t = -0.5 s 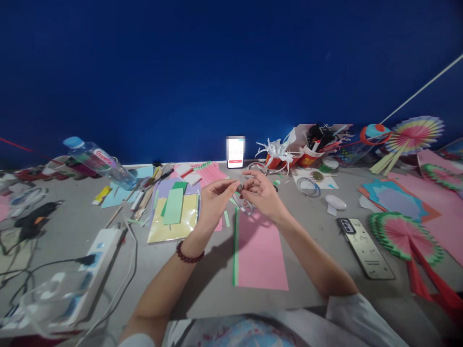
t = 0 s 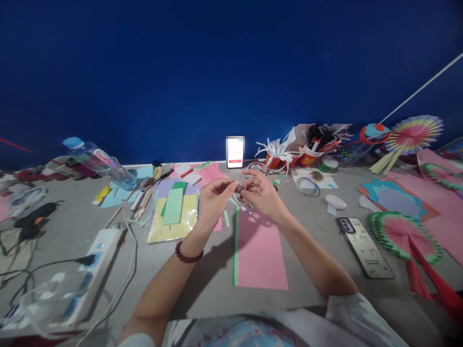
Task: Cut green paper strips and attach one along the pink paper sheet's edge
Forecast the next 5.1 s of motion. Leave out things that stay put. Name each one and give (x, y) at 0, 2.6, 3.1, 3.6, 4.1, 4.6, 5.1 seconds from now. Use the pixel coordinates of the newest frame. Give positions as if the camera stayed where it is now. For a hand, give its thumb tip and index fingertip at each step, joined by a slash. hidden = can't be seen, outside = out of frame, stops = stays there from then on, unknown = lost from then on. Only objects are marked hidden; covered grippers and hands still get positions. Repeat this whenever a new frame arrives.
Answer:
green paper strip with white tape: (239, 188) (237, 188) (237, 189) (235, 189) (234, 189) (235, 188) (233, 180)
left hand: (237, 183)/(236, 183) (235, 179)/(233, 183) (234, 180)/(232, 183) (231, 178)/(230, 183) (230, 177)/(230, 183) (234, 182)/(232, 185) (233, 180)/(232, 183)

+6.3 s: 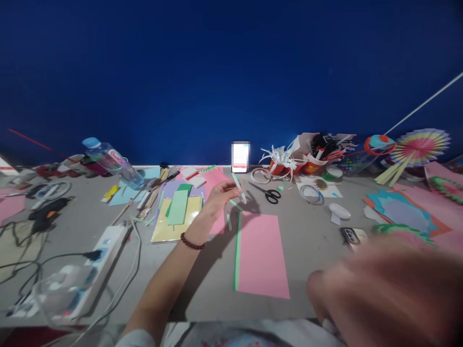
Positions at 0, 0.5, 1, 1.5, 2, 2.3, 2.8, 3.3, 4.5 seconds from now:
left hand: (242, 191)/(238, 186) (243, 192)/(240, 185) (240, 190)/(236, 182) (241, 189)/(237, 187) (239, 186)/(236, 189) (238, 184)/(235, 188) (239, 184)/(236, 188) (239, 184)/(236, 188) (236, 181)/(235, 188)

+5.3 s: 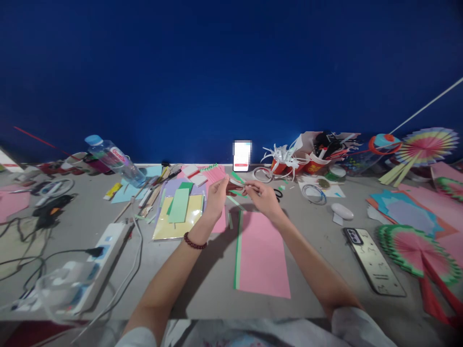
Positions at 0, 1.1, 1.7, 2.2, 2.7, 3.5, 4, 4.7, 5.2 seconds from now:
left hand: (231, 175)/(239, 187) (240, 181)/(239, 189) (241, 182)/(237, 189) (237, 180)/(235, 190) (242, 184)/(240, 188) (237, 179)/(240, 188) (247, 187)/(245, 188) (242, 182)/(239, 191) (241, 182)/(238, 190)

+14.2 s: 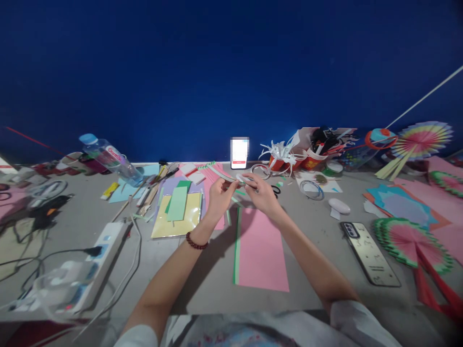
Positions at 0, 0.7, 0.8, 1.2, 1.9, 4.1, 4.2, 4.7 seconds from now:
green paper strip with white tape: (231, 179) (231, 178) (231, 178) (230, 178) (230, 177) (243, 189) stops
left hand: (239, 180)/(236, 185) (242, 184)/(236, 185) (242, 183)/(236, 184) (241, 183)/(238, 181) (240, 181)/(236, 183) (248, 191)/(248, 200) (248, 191)/(247, 200) (246, 190)/(250, 191)

